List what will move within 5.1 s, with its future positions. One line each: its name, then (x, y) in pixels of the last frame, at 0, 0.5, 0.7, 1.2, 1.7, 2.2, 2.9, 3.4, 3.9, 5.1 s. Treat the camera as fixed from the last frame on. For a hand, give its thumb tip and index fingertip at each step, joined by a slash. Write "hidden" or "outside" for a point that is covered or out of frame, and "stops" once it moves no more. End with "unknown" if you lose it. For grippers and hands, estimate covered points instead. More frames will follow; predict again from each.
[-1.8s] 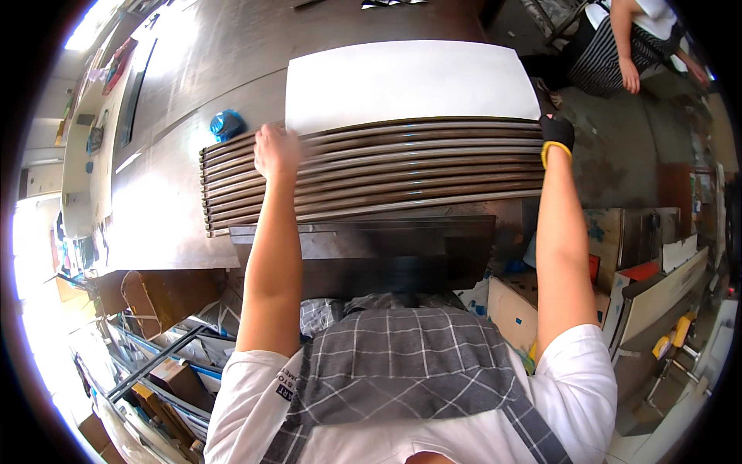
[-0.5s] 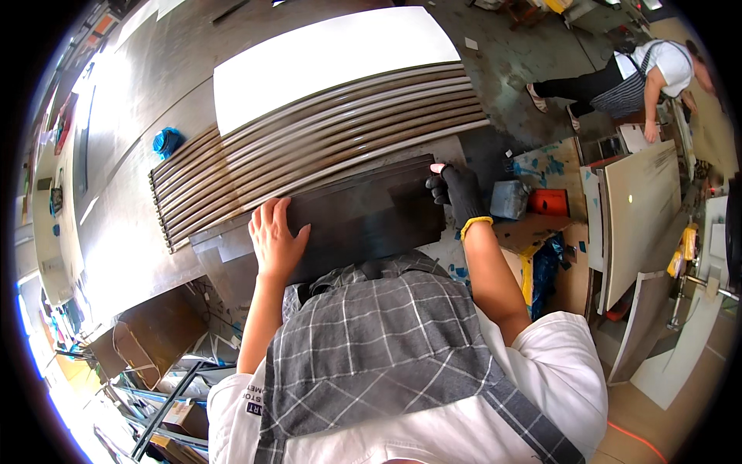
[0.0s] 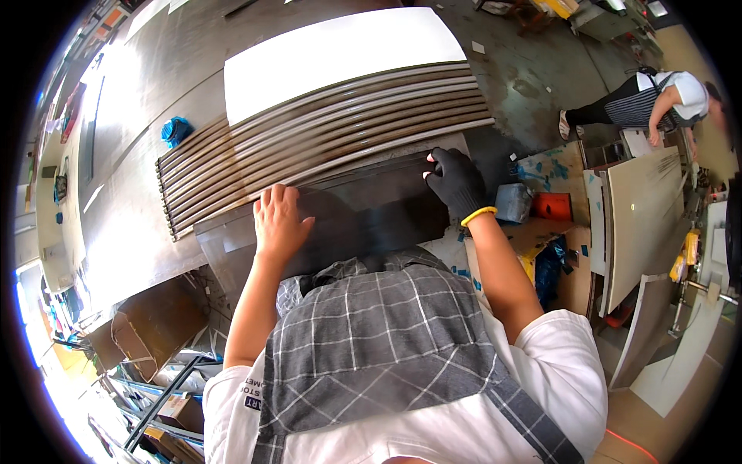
black-and-white flexible sheet: (330, 223) (328, 230) (327, 235) (325, 239) (343, 160) (352, 36) (349, 60) (344, 63) stops
left hand: (308, 219)/(297, 196) (294, 222)/(293, 208) (279, 225)/(282, 217) (245, 248)/(244, 242) (185, 222)/(187, 220) (258, 86)/(249, 89) (272, 103)/(259, 100) (259, 108)/(251, 109) (237, 133)/(235, 139) (239, 131)/(234, 139)
right hand: (430, 172)/(436, 163) (439, 181)/(440, 170) (440, 186)/(441, 175) (439, 178)/(439, 173) (488, 122)/(482, 117) (480, 47)/(479, 49) (475, 70)/(478, 74) stops

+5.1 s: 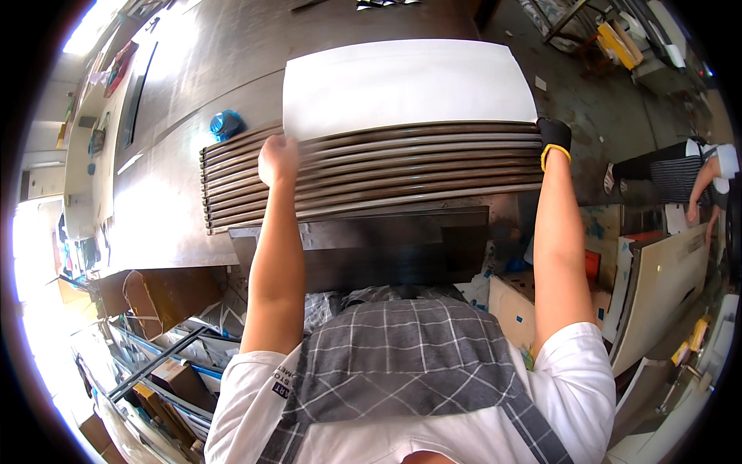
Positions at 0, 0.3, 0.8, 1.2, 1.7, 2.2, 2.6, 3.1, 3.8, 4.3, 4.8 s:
black-and-white flexible sheet: (362, 253) (362, 253) (362, 253) (375, 248) (374, 249) (372, 252) (371, 255) (367, 259) (372, 249) (413, 65) (407, 99)
left hand: (292, 140)/(285, 145) (331, 133)/(326, 120) (348, 197)/(346, 181) (360, 248)/(359, 219) (354, 250)/(355, 217) (381, 245)/(389, 215) (403, 234)/(408, 212) (335, 249)/(336, 235) (236, 256)/(238, 247) (295, 105)/(288, 109) (322, 127)/(309, 120)
right hand: (536, 119)/(539, 125) (493, 115)/(506, 99) (510, 177)/(509, 177) (493, 209)/(486, 214) (491, 207)/(484, 206) (486, 212)/(478, 208) (477, 217)/(478, 214) (475, 227)/(473, 222) (508, 216)/(506, 211) (550, 106)/(547, 105) (540, 128)/(543, 131)

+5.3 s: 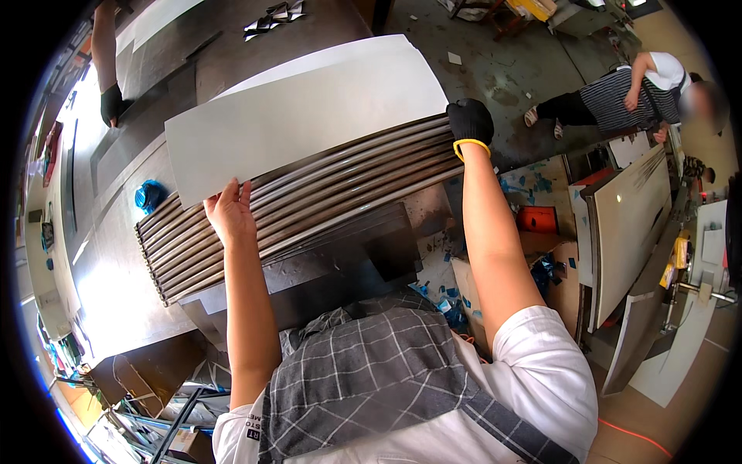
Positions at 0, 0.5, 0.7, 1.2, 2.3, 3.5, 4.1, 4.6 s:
black-and-white flexible sheet: (305, 124) (309, 118) (312, 117) (312, 115) (313, 108) stops
black-and-white flexible sheet: (145, 121) (145, 121) (145, 121) (145, 121) (145, 121) (126, 116) (71, 133) (55, 269)
left hand: (233, 181)/(218, 175) (234, 182)/(221, 177) (217, 188)/(213, 189) (210, 199)/(206, 206) (178, 172)/(173, 167) (194, 110)/(191, 100) (103, 112)/(99, 111) (198, 234)/(195, 241)
right hand: (455, 108)/(459, 111) (455, 106)/(461, 110) (455, 107)/(462, 110) (454, 106)/(463, 111) (441, 186)/(435, 199) (448, 194)/(445, 208) (438, 187)/(437, 201) (260, 113)/(247, 122)

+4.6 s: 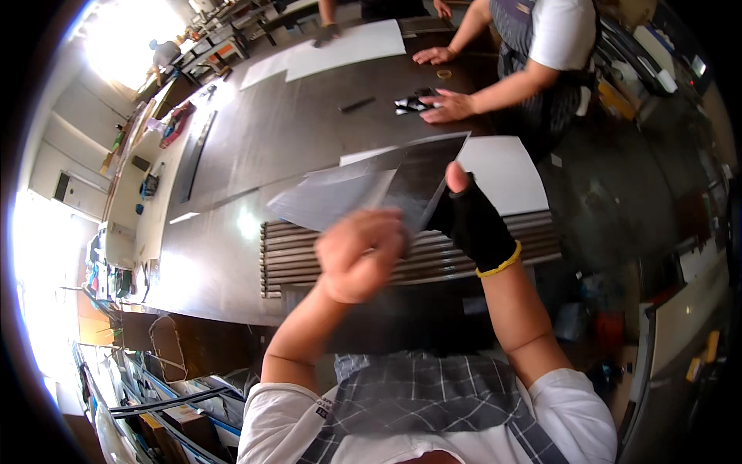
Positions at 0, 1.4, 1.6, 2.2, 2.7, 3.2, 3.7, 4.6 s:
black-and-white flexible sheet: (371, 183) (420, 335) (420, 331) (409, 332) (400, 332) (398, 332) (409, 337) (409, 295)
left hand: (386, 234)/(389, 235) (393, 321)/(385, 310) (391, 317)/(386, 305) (392, 319)/(392, 297) (370, 320)/(362, 299) (366, 320)/(358, 301) (388, 322)/(391, 308) (261, 296)/(262, 284)
right hand: (442, 178)/(422, 180) (498, 311)/(525, 288) (495, 315)/(517, 295) (505, 291)/(508, 286) (508, 291)/(509, 279) (505, 292)/(507, 290) (508, 319)/(509, 315) (562, 259)/(557, 250)

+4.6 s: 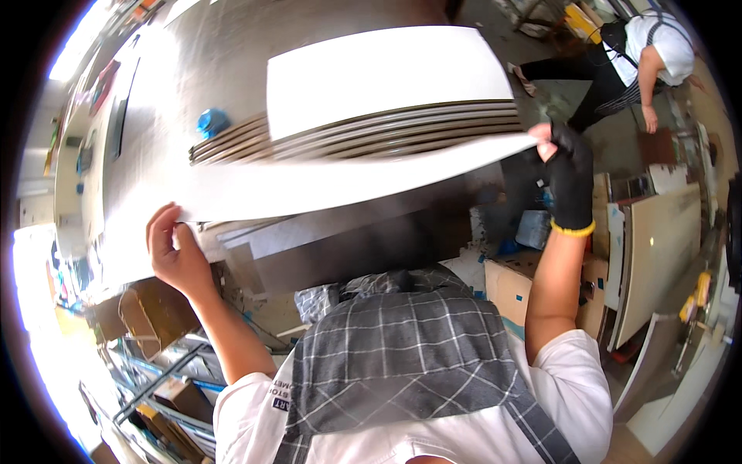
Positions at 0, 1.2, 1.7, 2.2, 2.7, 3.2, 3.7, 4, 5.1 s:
black-and-white flexible sheet: (348, 183) (391, 91) (391, 88) (386, 91) (388, 90) stops
black-and-white flexible sheet: (354, 249) (354, 249) (354, 249) (354, 249) (354, 249) (352, 239) (369, 244) (371, 249) (385, 101)
left hand: (181, 226)/(179, 210) (294, 128)/(286, 126) (297, 126)/(288, 124) (274, 144)/(269, 150) (276, 144)/(273, 150) (315, 219)/(309, 217) (293, 239)/(288, 220) (250, 259)/(249, 252) (293, 137)/(284, 134)
right hand: (541, 144)/(535, 134) (517, 105)/(522, 111) (518, 106)/(522, 111) (521, 107)/(523, 115) (522, 105)/(528, 115) (470, 177)/(469, 181) (480, 197)/(481, 198) (503, 212)/(503, 211) (519, 113)/(521, 121)

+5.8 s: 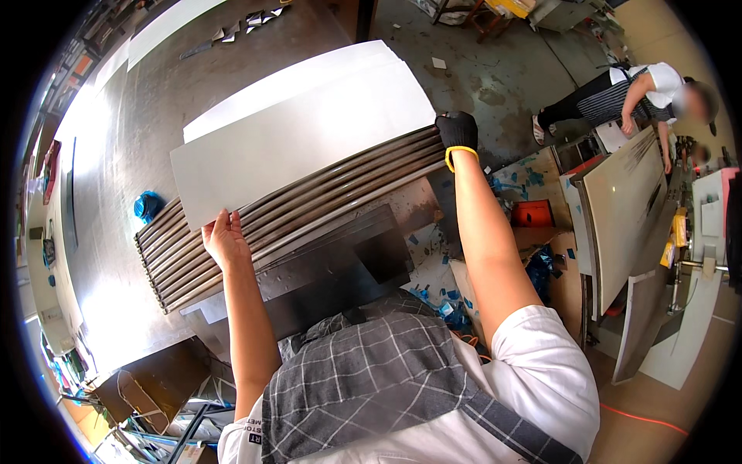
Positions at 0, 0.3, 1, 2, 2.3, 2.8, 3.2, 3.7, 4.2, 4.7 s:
black-and-white flexible sheet: (311, 277) (311, 277) (311, 277) (307, 283) (306, 285) (313, 288) (312, 289) (305, 296) (305, 298) (285, 184)
left hand: (221, 210)/(213, 209) (207, 215)/(207, 220) (212, 226)/(209, 230) (271, 295)/(257, 287) (275, 294)/(259, 287) (274, 293)/(258, 287) (265, 298)/(249, 285) (235, 311)/(230, 300) (222, 343)/(223, 336) (150, 283)/(146, 271)
right hand: (440, 119)/(441, 127) (443, 121)/(445, 123) (442, 117)/(445, 123) (395, 218)/(397, 218) (386, 217)/(397, 211) (400, 231)/(402, 226) (401, 247)/(396, 239) (402, 243)/(394, 238) (394, 229)/(388, 225) (450, 152)/(445, 137)

